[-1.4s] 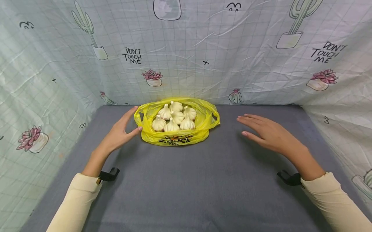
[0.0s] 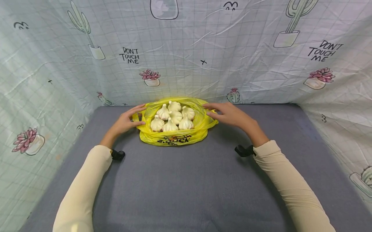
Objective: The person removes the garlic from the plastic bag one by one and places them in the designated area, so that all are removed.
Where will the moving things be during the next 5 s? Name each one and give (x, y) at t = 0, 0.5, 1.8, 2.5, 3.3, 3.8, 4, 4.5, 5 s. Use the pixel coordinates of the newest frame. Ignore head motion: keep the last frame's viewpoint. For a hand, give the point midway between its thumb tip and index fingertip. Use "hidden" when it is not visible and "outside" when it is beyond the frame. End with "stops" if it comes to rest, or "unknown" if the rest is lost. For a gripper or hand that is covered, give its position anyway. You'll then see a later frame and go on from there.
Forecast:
white garlic bulb: (188, 113) (188, 113) (188, 113) (189, 114) (191, 110) (200, 111) (204, 111) (215, 113) (222, 112)
right hand: (203, 111) (193, 108) (183, 108) (184, 109) (188, 104) (197, 105) (201, 106) (212, 107) (221, 106)

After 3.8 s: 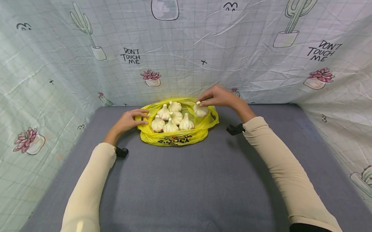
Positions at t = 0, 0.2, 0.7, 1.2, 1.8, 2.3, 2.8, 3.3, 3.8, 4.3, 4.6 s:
white garlic bulb: (201, 110) (204, 110) (215, 112) (222, 111) (230, 110) (233, 113) stops
right hand: (197, 105) (202, 105) (212, 106) (221, 105) (229, 104) (232, 106) (232, 107) (232, 105) (223, 102) (211, 108) (203, 110)

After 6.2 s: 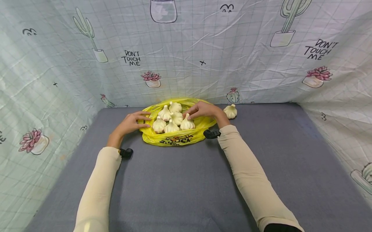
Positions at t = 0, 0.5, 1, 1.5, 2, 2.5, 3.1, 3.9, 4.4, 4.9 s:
white garlic bulb: (187, 124) (186, 122) (192, 119) (201, 120) (208, 120) (216, 122) (224, 120) (230, 118) (237, 118) (244, 115)
right hand: (185, 119) (185, 116) (191, 115) (200, 115) (205, 114) (213, 118) (222, 116) (229, 114) (236, 113) (243, 111)

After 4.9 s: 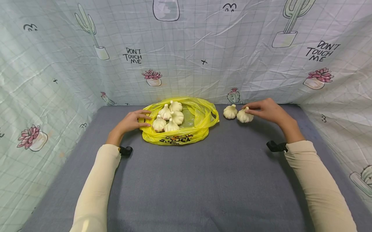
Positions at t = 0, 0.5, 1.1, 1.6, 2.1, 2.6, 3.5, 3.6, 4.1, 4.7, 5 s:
right hand: (244, 111) (246, 106) (244, 106) (244, 105) (244, 105) (237, 99) (201, 107) (196, 107) (182, 111) (175, 113) (173, 114)

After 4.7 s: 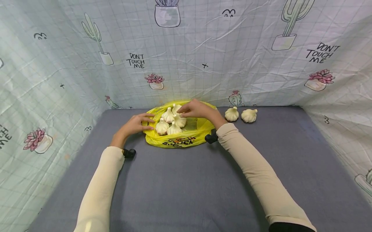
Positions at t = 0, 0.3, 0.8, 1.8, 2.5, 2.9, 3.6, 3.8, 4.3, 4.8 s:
white garlic bulb: (181, 121) (181, 121) (181, 121) (185, 118) (197, 118) (204, 117) (216, 114) (220, 113) (229, 111) (237, 109)
right hand: (178, 116) (176, 117) (174, 117) (179, 114) (192, 114) (200, 113) (215, 109) (219, 108) (229, 106) (239, 104)

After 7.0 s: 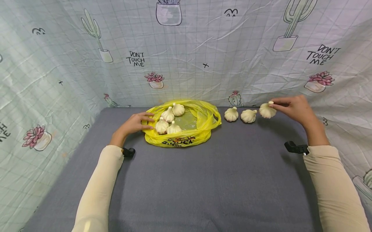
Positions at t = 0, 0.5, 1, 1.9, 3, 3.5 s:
white garlic bulb: (267, 110) (269, 112) (267, 112) (265, 116) stops
right hand: (271, 105) (272, 106) (270, 106) (267, 109) (264, 110) (259, 106)

